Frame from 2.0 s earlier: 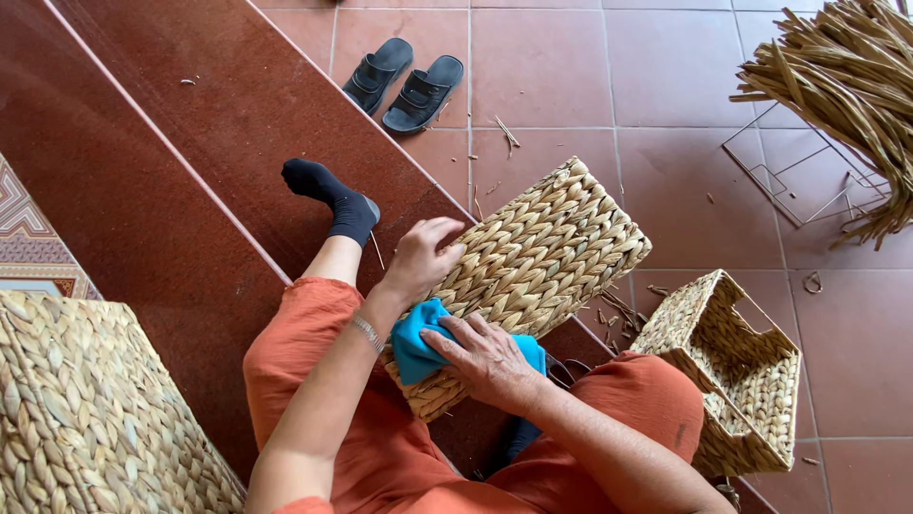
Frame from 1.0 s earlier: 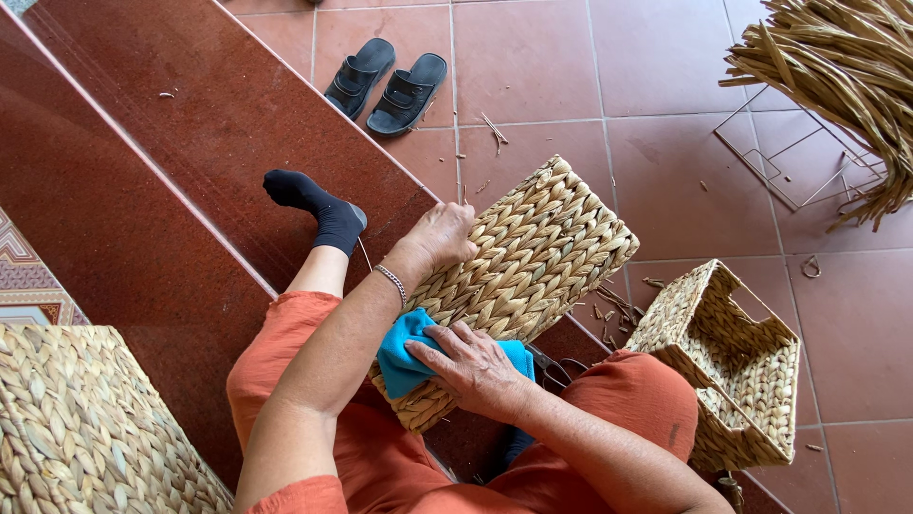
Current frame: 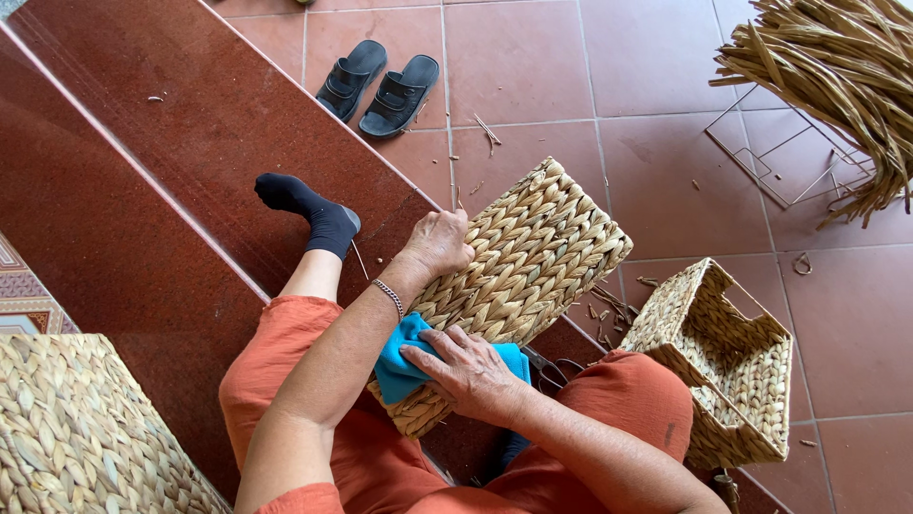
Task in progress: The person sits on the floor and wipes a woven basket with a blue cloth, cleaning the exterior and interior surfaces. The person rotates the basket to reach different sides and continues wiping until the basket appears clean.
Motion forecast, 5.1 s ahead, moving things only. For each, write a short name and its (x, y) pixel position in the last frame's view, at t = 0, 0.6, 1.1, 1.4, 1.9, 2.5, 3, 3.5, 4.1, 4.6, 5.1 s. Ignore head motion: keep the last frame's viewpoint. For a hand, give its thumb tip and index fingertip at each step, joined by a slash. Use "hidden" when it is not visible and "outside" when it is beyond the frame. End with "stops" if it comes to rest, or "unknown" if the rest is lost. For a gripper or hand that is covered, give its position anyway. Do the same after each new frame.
woven rectangular basket: (499, 286) (501, 288) (499, 288) (497, 294) (492, 295) (428, 315) (385, 332) (404, 327) (403, 343) (400, 353) (438, 356)
blue cloth: (419, 357) (421, 361) (418, 362) (417, 366) (425, 347) (341, 388) (494, 232) (304, 448) (379, 365) (450, 336) outside
left hand: (465, 244)/(457, 229) (466, 247)/(456, 235) (465, 249)/(465, 235) (460, 252)/(469, 248) (452, 252)/(456, 248) (280, 361)/(286, 341) (251, 365)/(262, 349) (252, 355)/(278, 346) (250, 363)/(259, 378) (254, 372)/(263, 386) (278, 391)/(295, 389)
right hand: (431, 383)/(404, 348) (430, 386)/(404, 352) (428, 387)/(401, 351) (428, 390)/(400, 359) (453, 361)/(417, 337) (370, 412)/(327, 383) (493, 244)/(496, 211) (338, 459)/(285, 436) (398, 380)/(373, 356) (464, 334)/(450, 318) outside/(321, 512)

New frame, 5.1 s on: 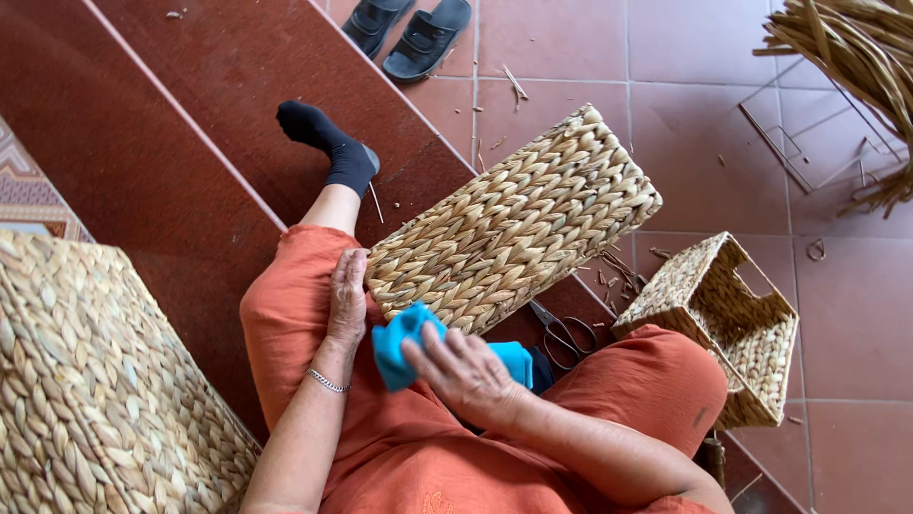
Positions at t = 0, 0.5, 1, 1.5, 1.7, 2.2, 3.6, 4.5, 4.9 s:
woven rectangular basket: (511, 231) (531, 232) (544, 221) (610, 232) (629, 213) (563, 305) (550, 381) (529, 381) (563, 347)
blue cloth: (425, 350) (692, 197) (713, 198) (891, 212) (822, 291) (558, 511) (740, 228) (631, 233) (414, 510)
left hand: (359, 246)/(373, 249) (387, 239)/(398, 237) (511, 166)/(489, 180) (493, 178)/(484, 217) (454, 202)/(466, 225) (415, 261)/(434, 266) (408, 327)/(426, 351) (337, 308)/(423, 319) (377, 316)/(407, 340)
right hand: (439, 368)/(409, 340) (691, 189)/(715, 165) (715, 169)/(709, 169) (912, 208)/outside (806, 294)/(876, 237) outside/(575, 497) (738, 239)/(792, 189) (630, 260)/(659, 207) outside/(423, 512)

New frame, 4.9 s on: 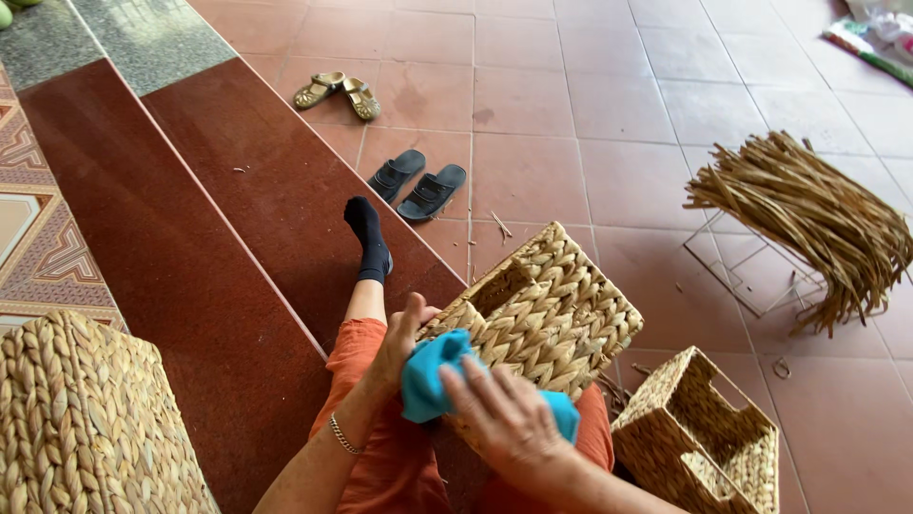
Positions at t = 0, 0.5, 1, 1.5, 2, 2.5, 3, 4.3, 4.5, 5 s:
woven rectangular basket: (528, 326) (511, 353) (514, 351) (519, 344) (497, 356) (499, 345) (502, 341) (480, 328) (484, 306) (482, 313)
blue cloth: (449, 380) (559, 305) (576, 310) (456, 434) (591, 281) (472, 373) (455, 358) (532, 266) (426, 382) (574, 242)
left hand: (426, 300)/(436, 331) (429, 314)/(444, 334) (440, 312)/(439, 341) (429, 315)/(416, 350) (415, 323)/(405, 357) (409, 320)/(420, 336) (402, 315)/(407, 337) (395, 297)/(394, 326) (394, 286)/(399, 311) (397, 290)/(406, 309)
right hand: (469, 412)/(457, 367) (572, 326)/(572, 292) (586, 325)/(594, 295) (487, 440)/(474, 406) (596, 299)/(613, 271) (501, 396)/(490, 361) (477, 378)/(468, 340) (534, 288)/(537, 255) (452, 405)/(439, 361) (577, 256)/(592, 231)

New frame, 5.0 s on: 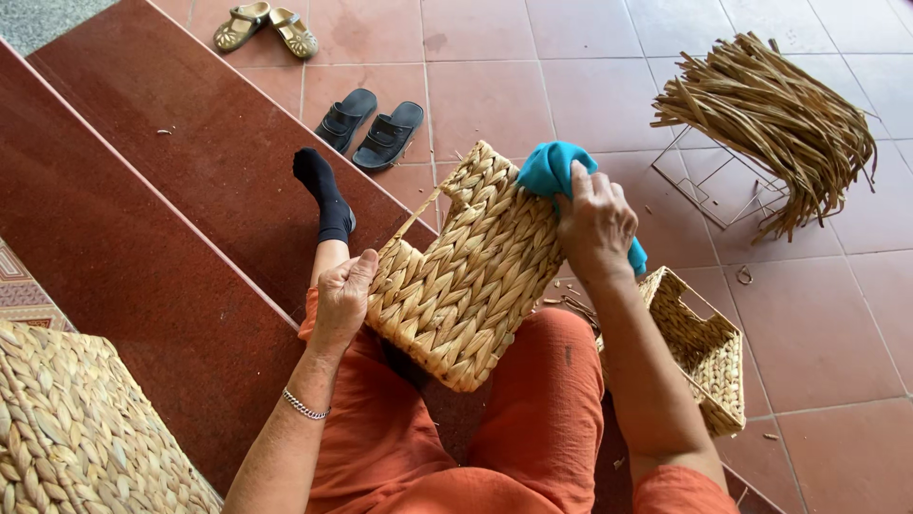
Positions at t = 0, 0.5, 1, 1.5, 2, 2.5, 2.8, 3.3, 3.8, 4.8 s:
woven rectangular basket: (468, 268) (475, 252) (451, 254) (438, 187) (392, 188) (404, 207) (400, 257) (403, 259) (396, 250) (382, 278)
blue cloth: (561, 178) (445, 342) (580, 195) (500, 189) (507, 252) (524, 258) (526, 251) (387, 205) (446, 191) (473, 225)
left hand: (372, 255)/(385, 274) (371, 250)/(386, 264) (345, 240)/(364, 248) (325, 212)/(351, 216) (278, 225)/(305, 221) (304, 243)/(326, 253) (317, 319)/(336, 317) (319, 327)/(337, 324) (328, 302)/(330, 300) (315, 322)/(318, 314)
right hand: (564, 194)/(579, 164) (469, 351)/(456, 316) (578, 195)/(590, 176) (501, 204)/(517, 170) (499, 233)/(512, 224) (509, 236)/(516, 241) (517, 239)/(532, 232) (412, 223)/(400, 187) (440, 184)/(447, 159) (470, 241)/(473, 200)

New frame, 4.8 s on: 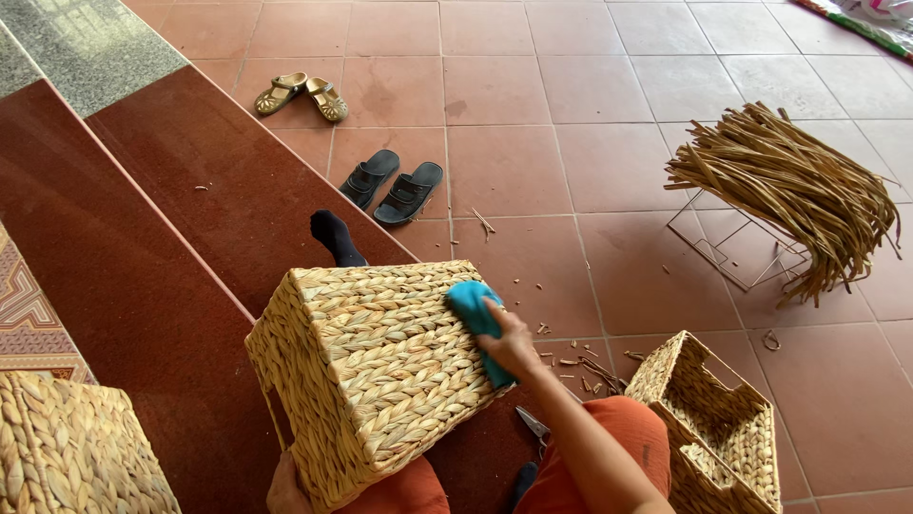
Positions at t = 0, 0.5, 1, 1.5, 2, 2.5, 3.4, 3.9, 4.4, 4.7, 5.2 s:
woven rectangular basket: (378, 371) (391, 376) (394, 368) (396, 370) (392, 364) (386, 364) (390, 364) stops
blue cloth: (478, 317) (459, 320) (453, 340) (469, 331) (445, 348) (453, 343) (518, 317) (378, 388) (504, 317) (375, 368) (503, 292)
left hand: (298, 426)/(305, 411) (305, 456)/(305, 432) (289, 452)/(311, 435) (292, 463)/(318, 445) (288, 455)/(313, 439) (285, 457)/(312, 442) (287, 459)/(313, 442) (289, 458)/(314, 440) (284, 458)/(311, 443) (286, 458)/(315, 443) (288, 452)/(315, 435)
right hand: (474, 335)/(480, 290) (469, 338)/(465, 303) (457, 358)/(456, 315) (475, 348)/(478, 309) (449, 366)/(454, 319) (461, 346)/(470, 310) (503, 328)/(524, 314) (405, 411)/(397, 379) (489, 327)/(508, 319) (396, 404)/(397, 372) (493, 302)/(512, 294)

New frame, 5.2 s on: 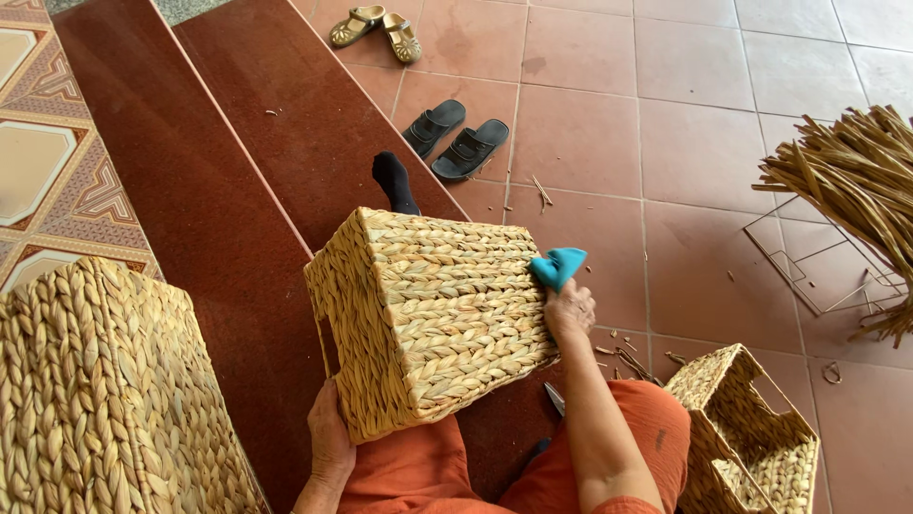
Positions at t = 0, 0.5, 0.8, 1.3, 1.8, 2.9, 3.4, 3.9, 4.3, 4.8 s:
blue cloth: (558, 271) (407, 278) (499, 231) (534, 268) (467, 289) (474, 301) (547, 302) (457, 303) (567, 308) (409, 335)
right hand: (545, 280)/(566, 275) (422, 319)/(430, 284) (491, 247)/(505, 237) (521, 277)/(541, 274) (468, 310)/(479, 306) (476, 324)/(483, 315) (536, 315)/(551, 314) (461, 330)/(471, 320) (550, 317)/(574, 316) (425, 374)/(434, 347)

